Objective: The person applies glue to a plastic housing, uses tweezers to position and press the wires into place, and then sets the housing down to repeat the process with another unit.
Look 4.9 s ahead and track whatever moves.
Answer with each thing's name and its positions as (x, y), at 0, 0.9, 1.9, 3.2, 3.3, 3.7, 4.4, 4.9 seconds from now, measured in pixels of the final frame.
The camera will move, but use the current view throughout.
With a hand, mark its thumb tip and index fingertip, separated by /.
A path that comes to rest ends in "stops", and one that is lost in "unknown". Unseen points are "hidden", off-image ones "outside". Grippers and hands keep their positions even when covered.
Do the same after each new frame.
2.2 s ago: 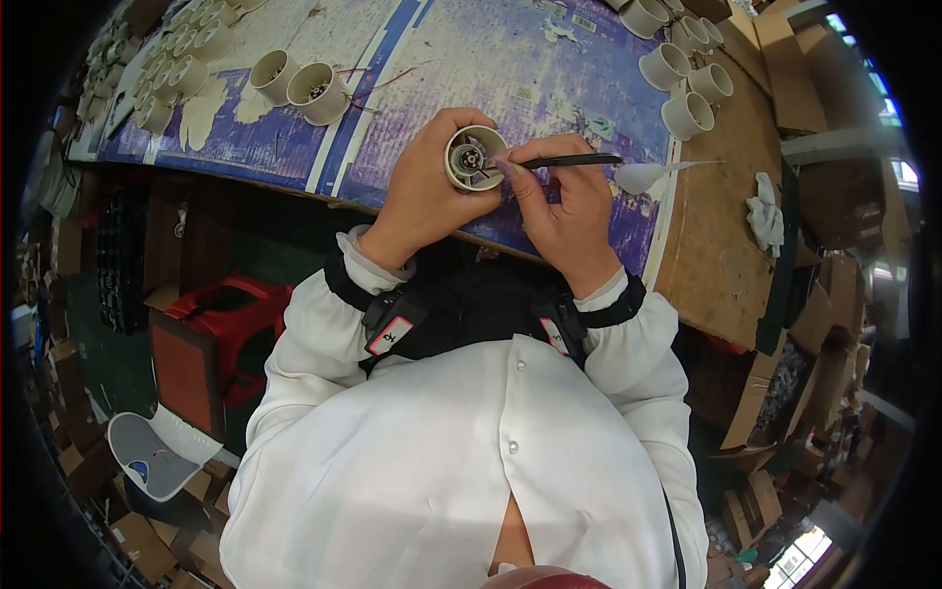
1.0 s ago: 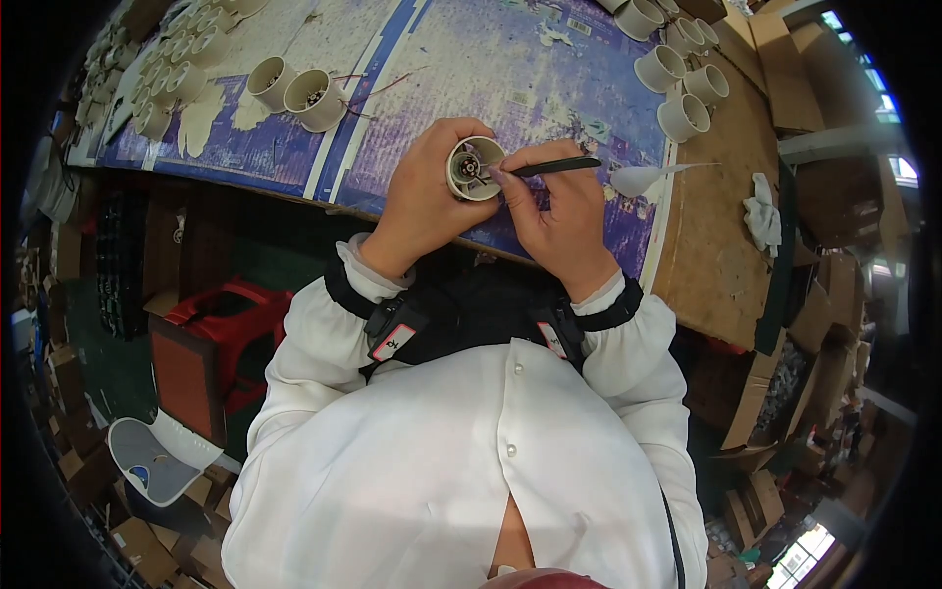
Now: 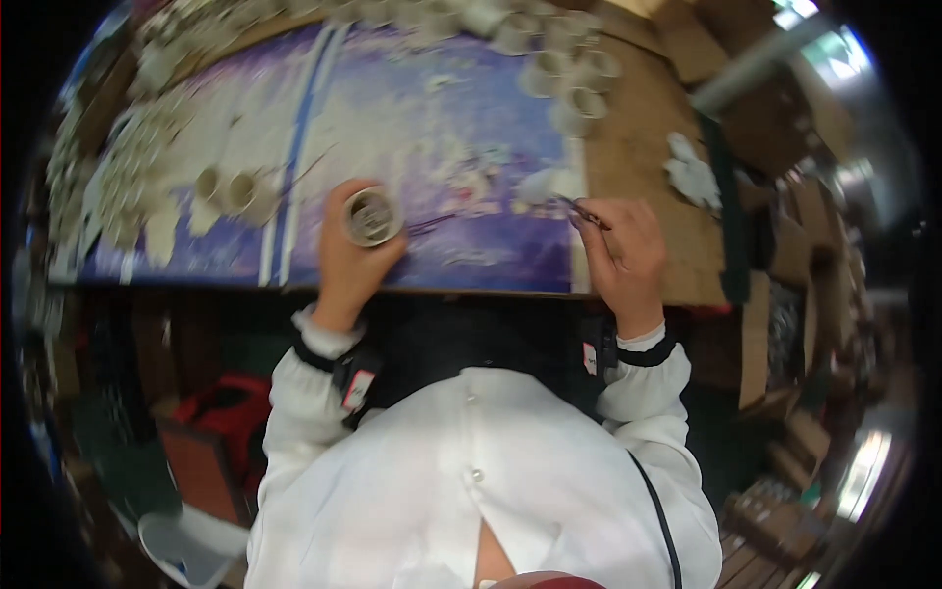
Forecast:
cream plastic housing with wires: (371, 216) (346, 205) (400, 199) (399, 198) (394, 201) (387, 206) (385, 210) (396, 201)
black tweezers: (583, 212) (636, 234) stops
small white glue bottle: (539, 186) (524, 178) (564, 193) (544, 219) (541, 221) (521, 223) (521, 233) (548, 219)
left hand: (393, 229)/(373, 186) (378, 212)/(348, 188) (421, 213)/(381, 180) (421, 212)/(378, 181) (423, 216)/(381, 183) (413, 217)/(370, 183) (411, 218)/(369, 187) (418, 212)/(373, 178)
right hand: (581, 219)/(585, 205) (528, 200)/(554, 167) (554, 210)/(556, 193) (540, 226)/(538, 212) (534, 237)/(535, 220) (514, 239)/(516, 222) (513, 250)/(513, 232) (537, 237)/(536, 216)

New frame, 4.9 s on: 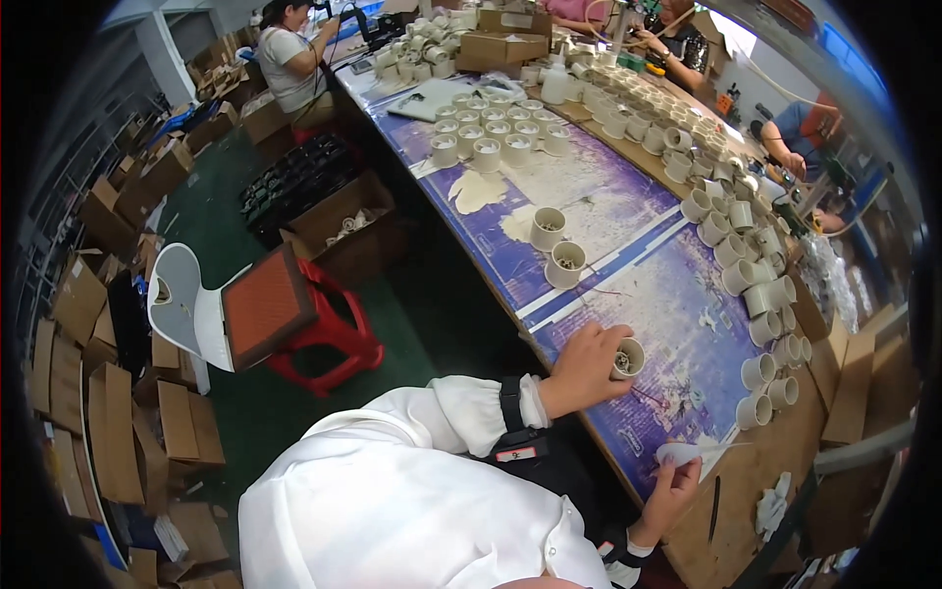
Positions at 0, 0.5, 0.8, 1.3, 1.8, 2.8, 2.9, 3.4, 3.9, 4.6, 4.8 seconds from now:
small white glue bottle: (680, 454) (671, 445) (670, 450) (667, 453) (669, 450) (656, 457) (656, 455) (675, 460) (664, 456) stops

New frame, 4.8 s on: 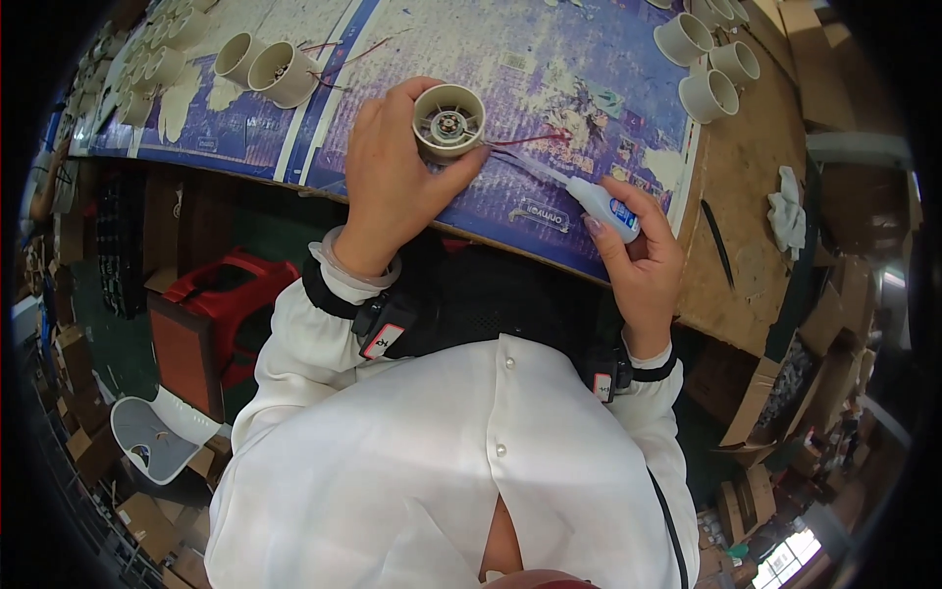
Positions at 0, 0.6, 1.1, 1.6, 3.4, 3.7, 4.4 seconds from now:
cream plastic housing with wires: (449, 122) (465, 128) stops
small white glue bottle: (601, 208) (620, 214) (626, 212) (626, 214) hidden (633, 222) (635, 222)
left hand: (477, 147)/(438, 88) (488, 155)/(458, 93) (487, 157)/(457, 94) (488, 158)/(458, 94) (495, 162)/(454, 99) unknown
right hand: (593, 224)/(603, 184) (610, 230)/(629, 195) (616, 229)/(637, 195) (615, 233)/(639, 201) unknown

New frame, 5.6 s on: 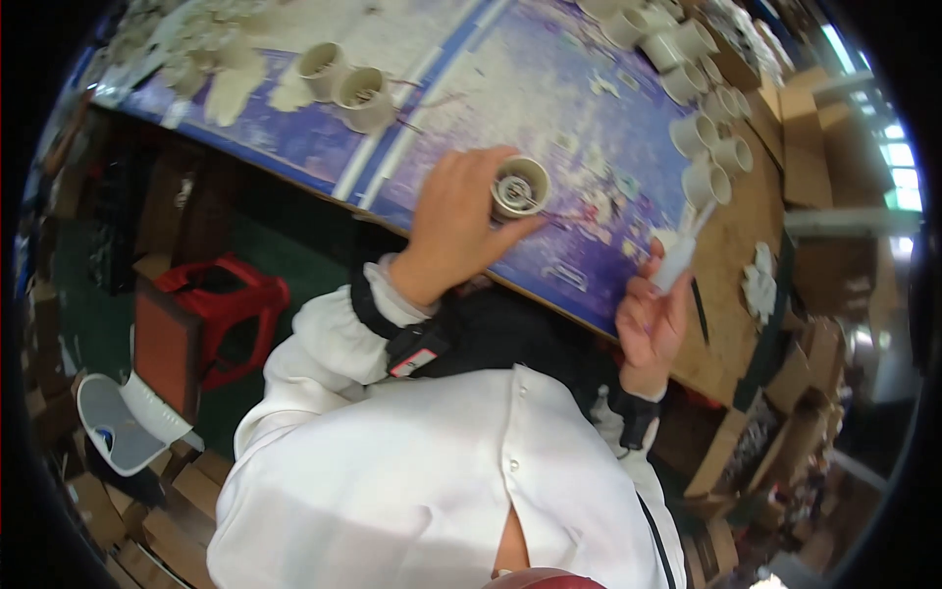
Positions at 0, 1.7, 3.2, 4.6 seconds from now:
cream plastic housing with wires: (518, 188) (395, 83) stops
small white glue bottle: (674, 262) (734, 278) stops
left hand: (535, 220)/(521, 155) (482, 180)/(473, 170) (467, 171)/(468, 161) (538, 132)/(532, 71)
right hand: (690, 276)/(659, 243) (712, 292)/(732, 291) (632, 39)/(632, 31) (625, 219)/(641, 170)

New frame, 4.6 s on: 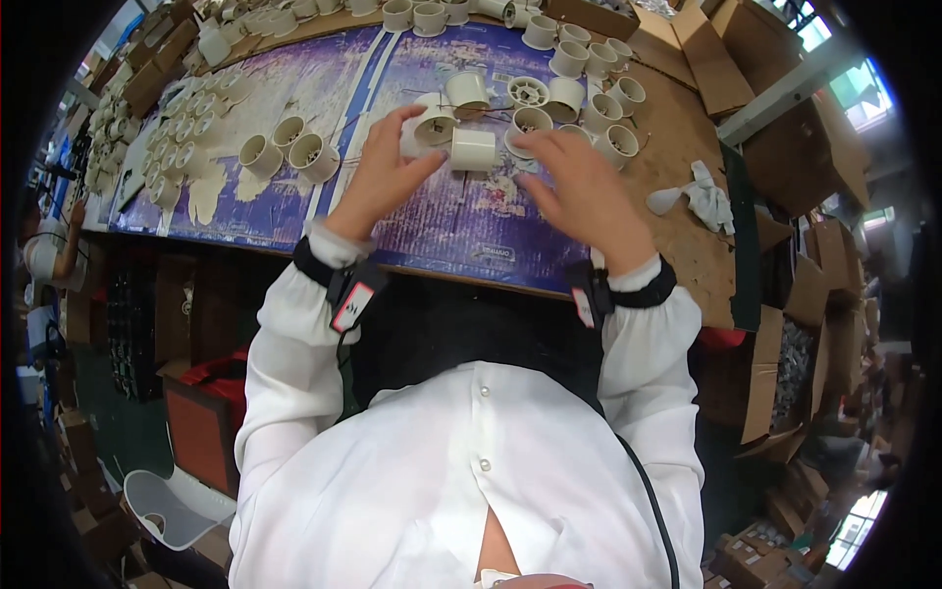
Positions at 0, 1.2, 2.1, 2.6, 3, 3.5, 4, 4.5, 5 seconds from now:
cream plastic housing with wires: (431, 125) (436, 175) (432, 205) (422, 192) (437, 200) (447, 209) (438, 190) (441, 194) (447, 199)
cream plastic housing with wires: (467, 94) (474, 111) (471, 126) stops
left hand: (433, 152)/(413, 107) (445, 206)/(434, 144) (442, 235)/(433, 179) (442, 226)/(425, 168) (448, 229)/(437, 173) (458, 236)/(450, 183) (430, 175)/(445, 186) (449, 209)/(440, 170) (458, 230)/(445, 167)
right hand: (526, 189)/(520, 143) (474, 102)/(475, 93) (481, 226)/(483, 214) (473, 223)/(472, 212) (480, 228)/(476, 218) (490, 230)/(485, 221) (483, 191)/(479, 180) (492, 218)/(487, 207) (486, 225)/(481, 213)

